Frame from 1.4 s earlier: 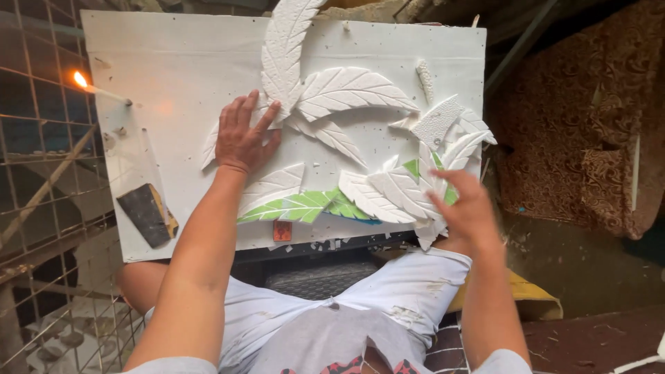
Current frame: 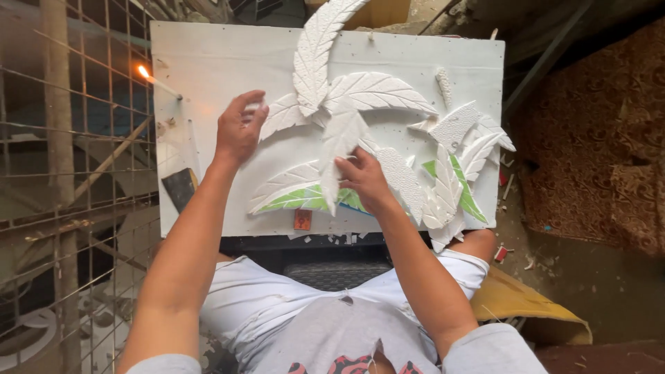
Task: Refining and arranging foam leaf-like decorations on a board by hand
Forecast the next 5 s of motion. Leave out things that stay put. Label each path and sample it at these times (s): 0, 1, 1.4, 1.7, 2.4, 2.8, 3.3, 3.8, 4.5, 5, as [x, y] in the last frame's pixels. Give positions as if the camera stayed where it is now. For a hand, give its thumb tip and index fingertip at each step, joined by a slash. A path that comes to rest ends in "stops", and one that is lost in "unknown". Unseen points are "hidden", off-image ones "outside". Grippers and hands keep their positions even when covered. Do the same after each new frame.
slender arched white foam leaf: [279, 114] [279, 114] [279, 114] [279, 114] [279, 114] [279, 114] [248, 144] [390, 79] [408, 96] [410, 99]
white foam leaf with angled base: [339, 145] [241, 116] [250, 117] [260, 115] [249, 124] [253, 113] [212, 120] [262, 129] [280, 128] [277, 123]
left hand: [267, 107]/[263, 92] [233, 124]/[233, 101] [240, 121]/[242, 101] [245, 121]/[249, 102] [237, 133]/[235, 112] [240, 119]/[239, 98] [202, 138]/[196, 112] [273, 146]/[260, 118] [298, 143]/[287, 113] [293, 140]/[284, 107]
right hand: [334, 158]/[338, 151] [341, 109]/[333, 96] [340, 120]/[333, 109] [345, 147]/[340, 138] [341, 209]/[330, 173] [319, 145]/[312, 116] [274, 151]/[249, 127] [399, 107]/[411, 75] [344, 122]/[336, 99] [344, 124]/[327, 91]

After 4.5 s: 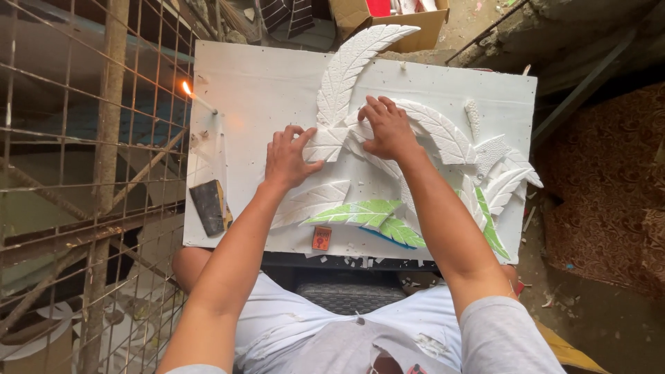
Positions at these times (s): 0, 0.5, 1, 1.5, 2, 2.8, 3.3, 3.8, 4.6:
large curved white foam leaf: [349, 62] [349, 62] [349, 62] [349, 62] [349, 62] [349, 62] [349, 62] [363, 50] [365, 49]
white foam leaf with angled base: [306, 148] [305, 143] [302, 136] [301, 135] [302, 138] [295, 135] stops
left hand: [321, 162]/[313, 132] [317, 159]/[312, 127] [314, 153]/[310, 120] [314, 149]/[316, 117] [324, 156]/[332, 130] [329, 156]/[344, 131] [344, 154]/[353, 130] stops
right hand: [368, 144]/[362, 122] [368, 146]/[354, 114] [369, 147]/[356, 113] [369, 145]/[356, 115] [369, 146]/[358, 118] [366, 142]/[360, 116] [364, 142]/[359, 117] [367, 98]/[327, 73] [368, 79]/[332, 73]

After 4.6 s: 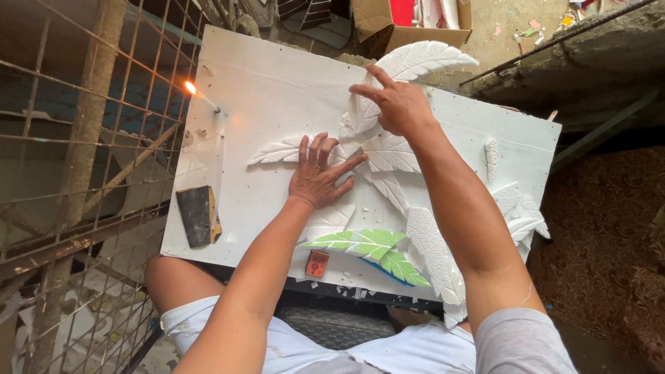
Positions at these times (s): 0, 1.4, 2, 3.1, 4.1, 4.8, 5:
large curved white foam leaf: [393, 71] [379, 76] [377, 87] stops
broad white foam leaf: [395, 154] [395, 154] [394, 167] [397, 159] [400, 163] [409, 165] [411, 165]
left hand: [353, 177]/[366, 153] [340, 163]/[347, 149] [341, 168]/[349, 147] stops
right hand: [390, 103]/[352, 90] [381, 120]/[337, 110] [382, 183]/[371, 151] [376, 168]/[369, 137] [375, 182]/[365, 143] [371, 178]/[363, 140] [368, 177]/[362, 139]

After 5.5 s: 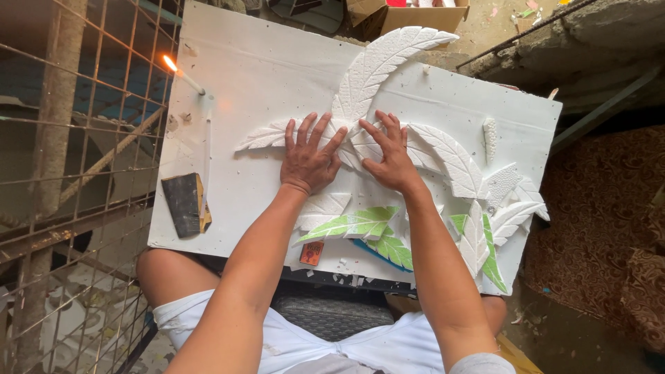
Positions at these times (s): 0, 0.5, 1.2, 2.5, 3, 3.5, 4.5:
broad white foam leaf: [412, 149] [411, 148] [412, 148] [398, 147] stops
white foam leaf with pebbled back: [420, 221] [420, 221] [420, 221] [420, 221] [420, 221] [420, 221] [485, 213]
right hand: [364, 162]/[359, 122] [365, 163]/[359, 122] [365, 163]/[359, 122] [382, 172]/[369, 130] [396, 206]/[386, 187] [429, 179]/[446, 154] [498, 213]/[471, 188]

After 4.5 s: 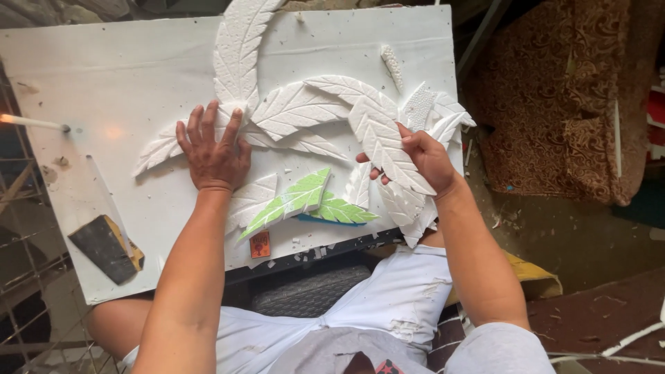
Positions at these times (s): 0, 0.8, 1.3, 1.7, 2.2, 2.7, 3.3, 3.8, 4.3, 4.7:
white foam leaf with pebbled back: [388, 145] [348, 171] stops
small curved white foam leaf: [445, 128] [443, 138] [471, 112] [469, 116] [476, 143] hidden hidden hidden hidden hidden
pebbled white foam wedge: [417, 107] [417, 107] [417, 107] [417, 107] [417, 107] [417, 107] [417, 107] [411, 110] [411, 117] [409, 119]
tiny white foam leaf: [359, 185] [359, 185] [359, 185] [359, 185] [359, 185] [366, 163] [376, 180] stops
right hand: [405, 140]/[375, 125] [439, 129]/[468, 113] [479, 106]/[496, 102] [492, 113]/[502, 107] [492, 119]/[490, 104] [379, 164]/[363, 156] [396, 196]/[387, 162] [394, 139]/[397, 95] [398, 97]/[381, 25] [432, 121]/[413, 99]

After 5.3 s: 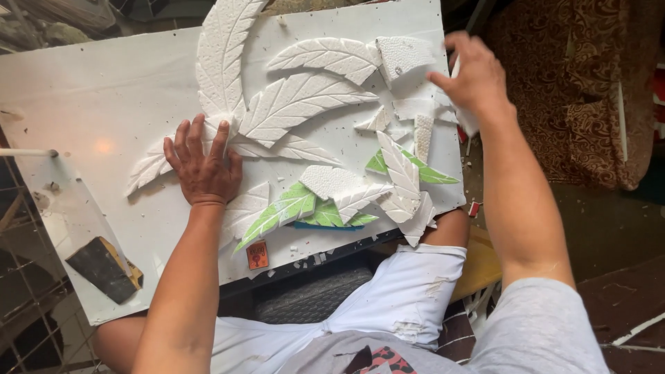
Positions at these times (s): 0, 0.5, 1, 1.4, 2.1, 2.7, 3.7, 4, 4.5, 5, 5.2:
small curved white foam leaf: [462, 104] [458, 107] [453, 112] [463, 142] hidden hidden [287, 120] [285, 121] [285, 120] [269, 122] [271, 120]
narrow white foam leaf: [400, 170] [400, 170] [400, 170] [400, 170] [393, 167] [431, 115] [418, 113] stops
flat white foam leaf offcut: [418, 107] [413, 109] [428, 72] [407, 121] [407, 121] [407, 121] hidden hidden hidden hidden hidden
right hand: [429, 77]/[445, 48] [407, 126]/[408, 100] [458, 56]/[422, 45] [424, 95]/[418, 80] [390, 222]/[385, 164] [409, 160]/[430, 97] [299, 106]/[306, 100] [295, 108]/[305, 103] [304, 107]/[310, 105] [255, 162]/[253, 111] [264, 147]/[257, 110]

